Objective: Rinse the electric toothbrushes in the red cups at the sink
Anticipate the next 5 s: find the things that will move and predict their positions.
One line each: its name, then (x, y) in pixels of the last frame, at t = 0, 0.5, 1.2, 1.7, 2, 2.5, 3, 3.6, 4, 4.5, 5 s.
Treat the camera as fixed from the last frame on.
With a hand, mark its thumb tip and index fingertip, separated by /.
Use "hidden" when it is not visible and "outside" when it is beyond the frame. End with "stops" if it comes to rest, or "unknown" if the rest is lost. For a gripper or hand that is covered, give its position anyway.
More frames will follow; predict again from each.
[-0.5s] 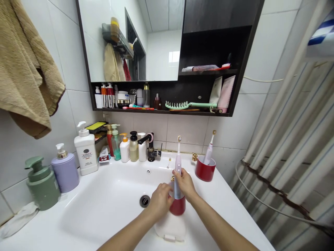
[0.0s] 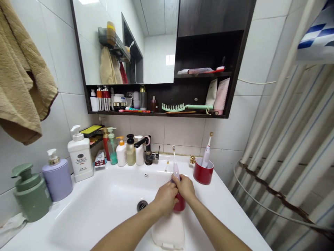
pink and blue electric toothbrush: (176, 178) (180, 153) (178, 151) stops
Hello Kitty electric toothbrush: (206, 157) (206, 157) (206, 157) (206, 157) (206, 157) (195, 175) (177, 185) (174, 207) (172, 210) (170, 215) (169, 215)
red cup with gold ornament: (179, 201) (182, 165) stops
red cup with gold ornament: (204, 172) (204, 172) (204, 172) (204, 172) (203, 171) (187, 190) (173, 198) (179, 207) (176, 201) stops
brush head with dark bristles: (174, 151) (177, 132) stops
brush head with pale yellow bristles: (211, 137) (211, 137) (211, 137) (211, 137) (211, 137) (200, 148) (172, 154) (158, 156) (162, 162) (155, 167) (151, 168)
left hand: (176, 200)/(181, 198) (181, 165)/(183, 166) (186, 155)/(170, 135) (168, 156)/(180, 181) (173, 175)/(178, 198) (196, 173)/(189, 167) (183, 175)/(180, 173) (168, 176)/(167, 175) (167, 177)/(168, 180) (161, 178)/(161, 177) (155, 177)/(156, 176)
right hand: (173, 174)/(175, 179) (185, 162)/(188, 159) (194, 156)/(205, 138) (199, 158)/(196, 176) (207, 166)/(208, 164) (191, 197)/(191, 194) (176, 212)/(177, 206) (184, 198)/(178, 193) (168, 210)/(167, 214) (167, 209)/(166, 214) (166, 217)/(164, 219)

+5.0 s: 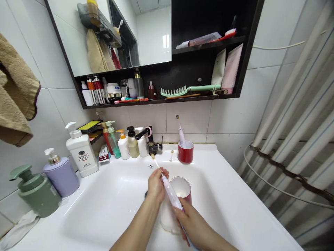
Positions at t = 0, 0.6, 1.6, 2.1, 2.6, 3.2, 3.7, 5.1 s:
Hello Kitty electric toothbrush: (176, 206) (177, 195) (179, 209) (178, 206) (180, 207) (181, 204) (181, 206) (215, 149)
red cup with gold ornament: (182, 190) (182, 190) (182, 190) (182, 190) (182, 190) (182, 190) (182, 190) (218, 168)
brush head with yellow bristles: hidden hidden (158, 159) (160, 158) (162, 159) (165, 158) (165, 157) (214, 121)
left hand: (159, 169)/(160, 168) (168, 157)/(167, 159) (164, 166)/(163, 168) (166, 165)/(165, 169) (169, 166)/(169, 171) (172, 167)/(173, 172) (173, 166)/(174, 172) (213, 167)/(217, 168)
right hand: (173, 209)/(171, 211) (176, 205)/(174, 204) (177, 205)/(173, 207) (175, 206)/(173, 208) (176, 203)/(174, 209) (176, 203)/(175, 203) (176, 201)/(174, 204) (211, 148)/(209, 148)

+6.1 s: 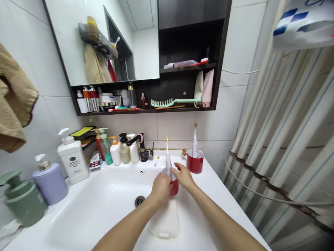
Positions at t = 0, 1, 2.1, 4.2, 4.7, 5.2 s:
pink and blue electric toothbrush: (169, 168) (164, 211) (161, 207) hidden hidden (173, 221)
red cup with gold ornament: (173, 184) (166, 194) stops
brush head with dark bristles: (167, 142) (149, 164) (145, 167) hidden hidden hidden
brush head with yellow bristles: hidden hidden hidden (154, 157) (151, 162) (146, 168)
left hand: (169, 184)/(171, 186) (155, 171)/(159, 173) (151, 172)/(152, 175) unknown
right hand: (172, 167)/(173, 163) (160, 196)/(159, 207) (154, 198)/(157, 207) unknown

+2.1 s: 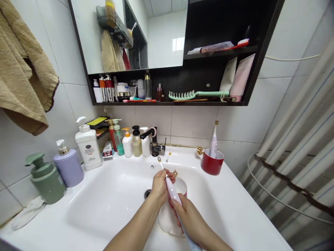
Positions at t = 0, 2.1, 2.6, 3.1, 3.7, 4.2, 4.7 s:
pink and blue electric toothbrush: (178, 208) hidden hidden (192, 225) (183, 214) (183, 217) (183, 219)
brush head with yellow bristles: hidden (165, 153) (163, 157) (161, 164) (163, 164) (166, 162) (170, 163)

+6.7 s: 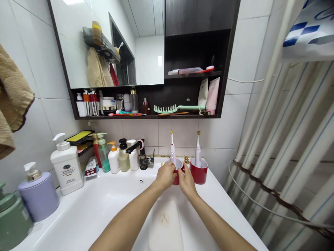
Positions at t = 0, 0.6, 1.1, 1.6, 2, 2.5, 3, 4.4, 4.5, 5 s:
Hello Kitty electric toothbrush: (198, 155) (198, 155) (198, 155) (198, 155) (199, 156) (177, 188) (163, 206) (160, 217) (160, 217) (161, 214)
red cup with gold ornament: (177, 174) (177, 166) (176, 166) stops
red cup with gold ornament: (198, 172) (198, 172) (198, 172) (198, 172) (198, 172) (178, 218) (170, 212) (171, 206) stops
brush head with yellow bristles: (198, 135) (198, 135) (198, 135) (198, 135) (199, 135) (175, 156) (146, 156) (142, 174) (141, 174) hidden
left hand: (175, 174)/(177, 173) (175, 170)/(177, 163) (189, 171)/(169, 144) (168, 153)/(181, 174) (177, 178)/(181, 192) (181, 183)/(178, 180) (155, 179)/(155, 176) (148, 181)/(148, 183) (147, 181)/(148, 183) (148, 175)/(147, 176)
right hand: (180, 167)/(183, 162) (182, 166)/(182, 161) (184, 169)/(195, 147) (193, 157)/(192, 176) (196, 169)/(198, 172) (178, 219)/(178, 221) (176, 214)/(171, 203) (158, 226)/(155, 221) (159, 226)/(157, 217) (163, 223)/(159, 223)

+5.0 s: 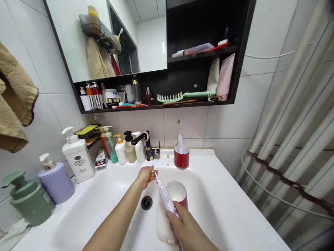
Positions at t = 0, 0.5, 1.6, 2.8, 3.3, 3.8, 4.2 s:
Hello Kitty electric toothbrush: (168, 203) (170, 199) (169, 206) (170, 210) (173, 211) stops
white brush head: hidden hidden (151, 160) (153, 162) (156, 161) stops
left hand: (154, 166)/(153, 167) (166, 159)/(162, 160) (155, 166)/(154, 169) (160, 169)/(161, 170) (163, 171)/(164, 172) (167, 172)/(168, 176) (166, 172)/(168, 176)
right hand: (169, 212)/(165, 212) (170, 211)/(166, 200) (170, 216)/(168, 216) (171, 214)/(167, 215) (172, 214)/(168, 213) (173, 212)/(171, 211) (172, 211)/(170, 216)

